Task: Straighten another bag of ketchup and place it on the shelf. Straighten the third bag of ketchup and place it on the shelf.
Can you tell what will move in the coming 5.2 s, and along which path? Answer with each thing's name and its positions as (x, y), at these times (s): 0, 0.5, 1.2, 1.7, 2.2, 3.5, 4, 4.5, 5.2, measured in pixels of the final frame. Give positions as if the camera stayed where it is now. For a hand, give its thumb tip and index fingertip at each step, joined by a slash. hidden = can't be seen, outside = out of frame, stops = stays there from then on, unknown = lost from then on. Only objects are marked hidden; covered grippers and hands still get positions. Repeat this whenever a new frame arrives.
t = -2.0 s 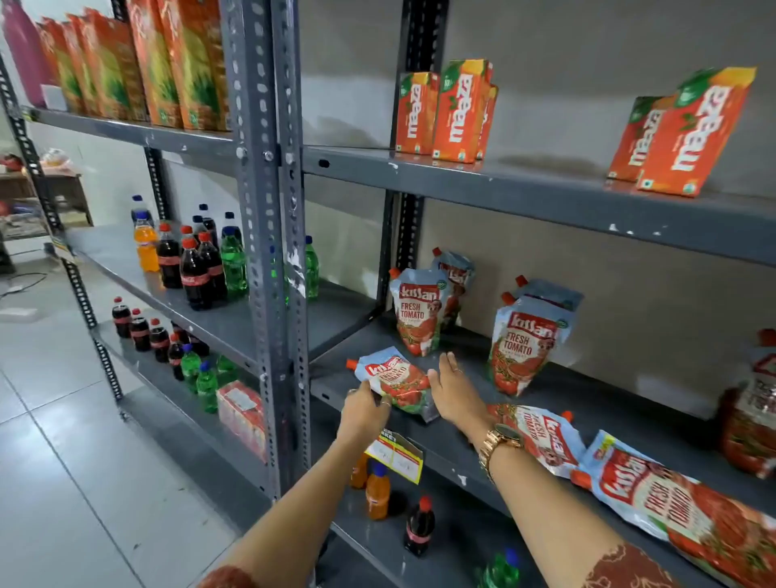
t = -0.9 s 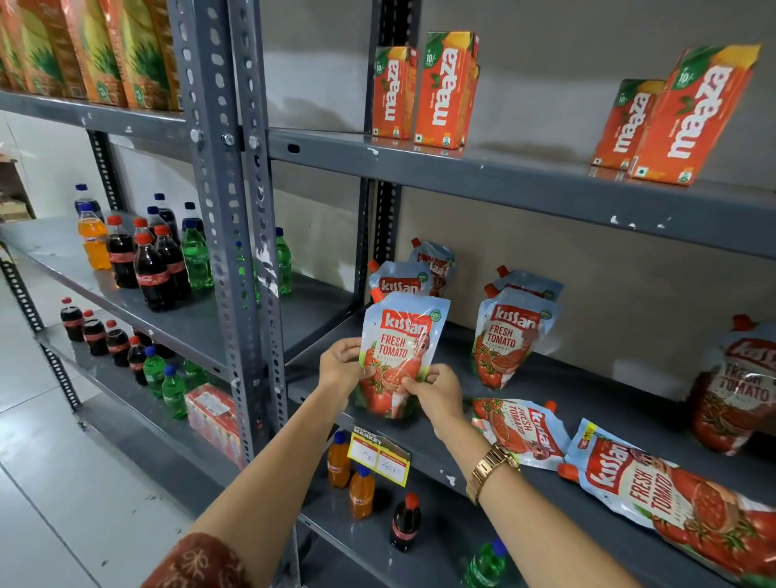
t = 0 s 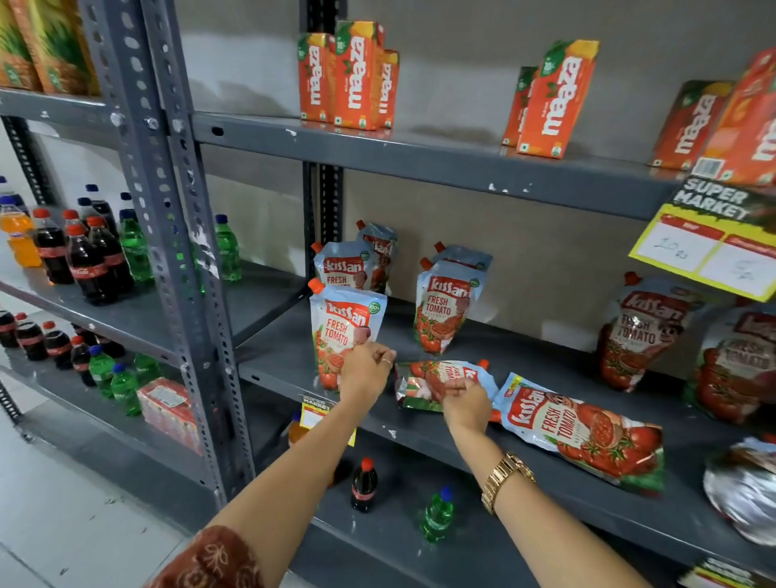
small Kissan ketchup pouch: (441, 383) (450, 388) (457, 365) stops
large Kissan ketchup pouch: (580, 430) (580, 430) (580, 430) (580, 430) (580, 430) (618, 414) (638, 456) (632, 446) (600, 399)
left hand: (389, 351)/(390, 357) (416, 366)/(411, 383) (427, 387)/(434, 376) (440, 374)/(428, 368) (511, 401)/(513, 417) (577, 432)/(579, 414) (607, 433)/(624, 429) (585, 426)/(606, 424) (547, 419)/(540, 405)
right hand: (448, 396)/(442, 387) (453, 407)/(458, 405) (471, 397)/(478, 378) (520, 401)/(512, 386) (621, 402)/(609, 387) (686, 430)/(688, 420) (673, 461)/(667, 467) (658, 463)/(647, 452) (644, 426)/(648, 407)

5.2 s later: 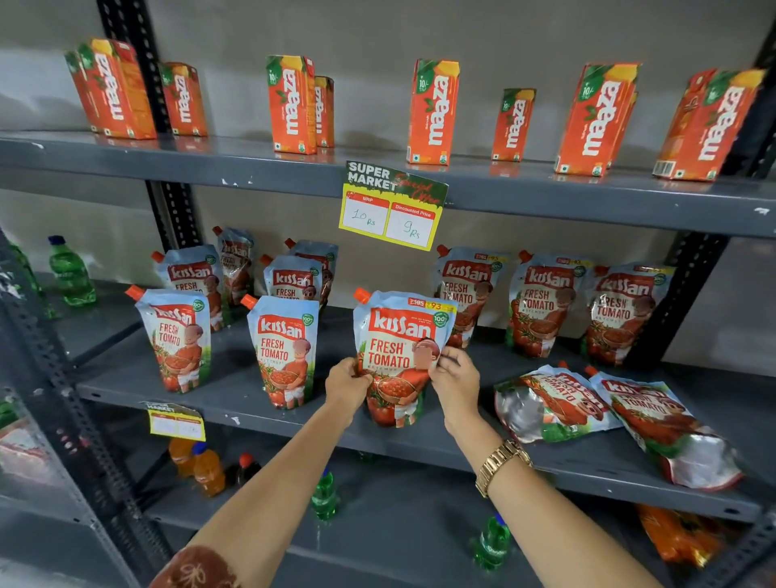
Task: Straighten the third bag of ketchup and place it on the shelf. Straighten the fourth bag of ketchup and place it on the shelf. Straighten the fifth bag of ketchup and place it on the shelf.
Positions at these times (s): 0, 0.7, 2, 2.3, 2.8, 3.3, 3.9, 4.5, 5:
large Kissan ketchup pouch: (553, 405) (553, 405) (536, 422) (544, 415) (535, 372) (550, 377) stops
large Kissan ketchup pouch: (663, 427) (663, 427) (663, 427) (663, 427) (663, 427) (663, 427) (638, 423) (636, 443) (662, 401)
left hand: (366, 380)/(365, 370) (430, 389)/(432, 391) (533, 409)/(498, 420) (526, 413)/(522, 409) (499, 388)/(498, 372) (523, 372)/(513, 367) (642, 412)/(639, 429) (653, 439)/(637, 437) (658, 421)/(666, 399)
right hand: (431, 369)/(434, 353) (560, 431)/(560, 419) (558, 420)/(561, 425) (567, 422)/(564, 416) (561, 388)/(564, 377) (632, 377)/(620, 369) (696, 421)/(690, 429) (679, 436)/(678, 445) (723, 408)/(705, 402)

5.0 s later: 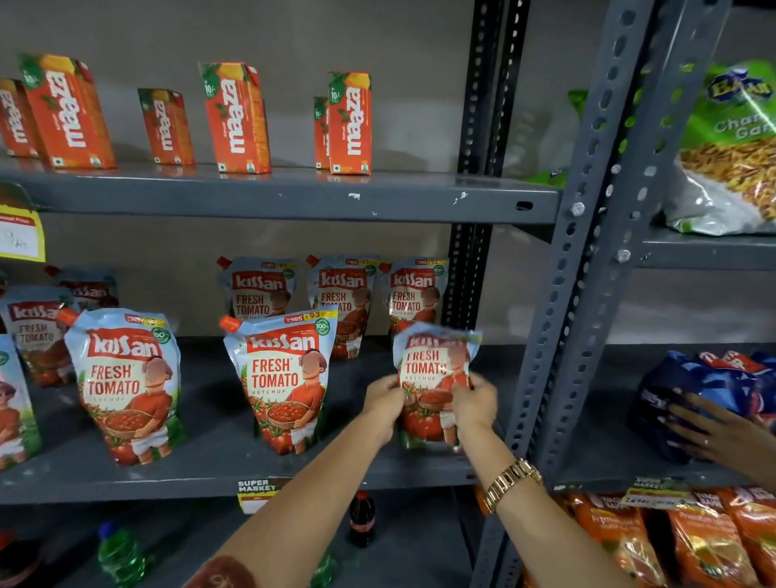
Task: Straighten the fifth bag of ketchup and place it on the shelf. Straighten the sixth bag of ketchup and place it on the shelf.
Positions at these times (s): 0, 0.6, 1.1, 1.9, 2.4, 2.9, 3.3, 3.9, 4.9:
large Kissan ketchup pouch: (125, 383) (125, 383) (125, 383) (125, 383) (125, 383) (125, 383) (125, 383) (125, 383) (149, 383)
large Kissan ketchup pouch: (283, 379) (283, 379) (283, 379) (283, 379) (283, 379) (298, 379) (328, 382) (349, 386) (349, 386)
large Kissan ketchup pouch: (432, 383) (467, 366) (451, 369) (441, 377) stops
left hand: (406, 403)/(418, 381) (434, 388)/(429, 371) (415, 396)/(417, 382) (351, 408)/(357, 394) (260, 408)/(257, 404) (276, 429)/(280, 406) (298, 433)/(297, 408) (153, 405)/(162, 404) (123, 421)/(126, 411)
right hand: (458, 381)/(448, 378) (483, 393)/(493, 384) (452, 401)/(473, 399) (437, 413)/(448, 412) (334, 406)/(342, 397) (325, 410)/(328, 409) (345, 417)/(347, 417) (267, 406)/(265, 400) (176, 411)/(188, 406)

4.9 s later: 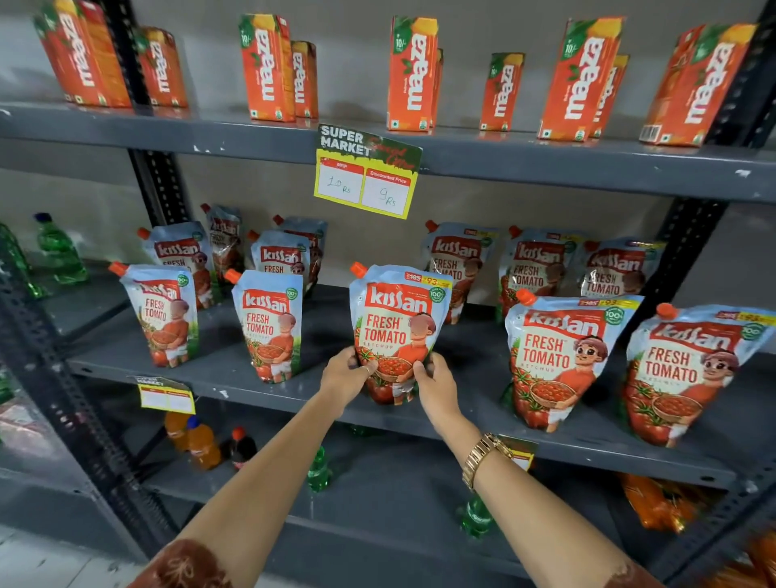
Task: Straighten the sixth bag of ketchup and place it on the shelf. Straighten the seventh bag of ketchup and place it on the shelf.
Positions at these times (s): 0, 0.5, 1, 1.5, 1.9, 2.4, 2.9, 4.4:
small Kissan ketchup pouch: (268, 324) (268, 324) (268, 324) (268, 324) (268, 324) (269, 323) (241, 325) (248, 325)
large Kissan ketchup pouch: (395, 332) (433, 343) (441, 342) stops
left hand: (374, 362)/(367, 353) (407, 372)/(398, 367) (356, 360)/(347, 350) (273, 355)/(267, 341) (257, 345)/(236, 331) (252, 348)/(243, 336) (222, 347)/(215, 337) (147, 335)/(140, 316)
right hand: (417, 361)/(418, 357) (454, 373)/(454, 367) (437, 372)/(441, 367) (356, 368)/(355, 361) (307, 352)/(316, 336) (276, 363)/(283, 339) (250, 361)/(253, 354) (173, 371)/(199, 331)

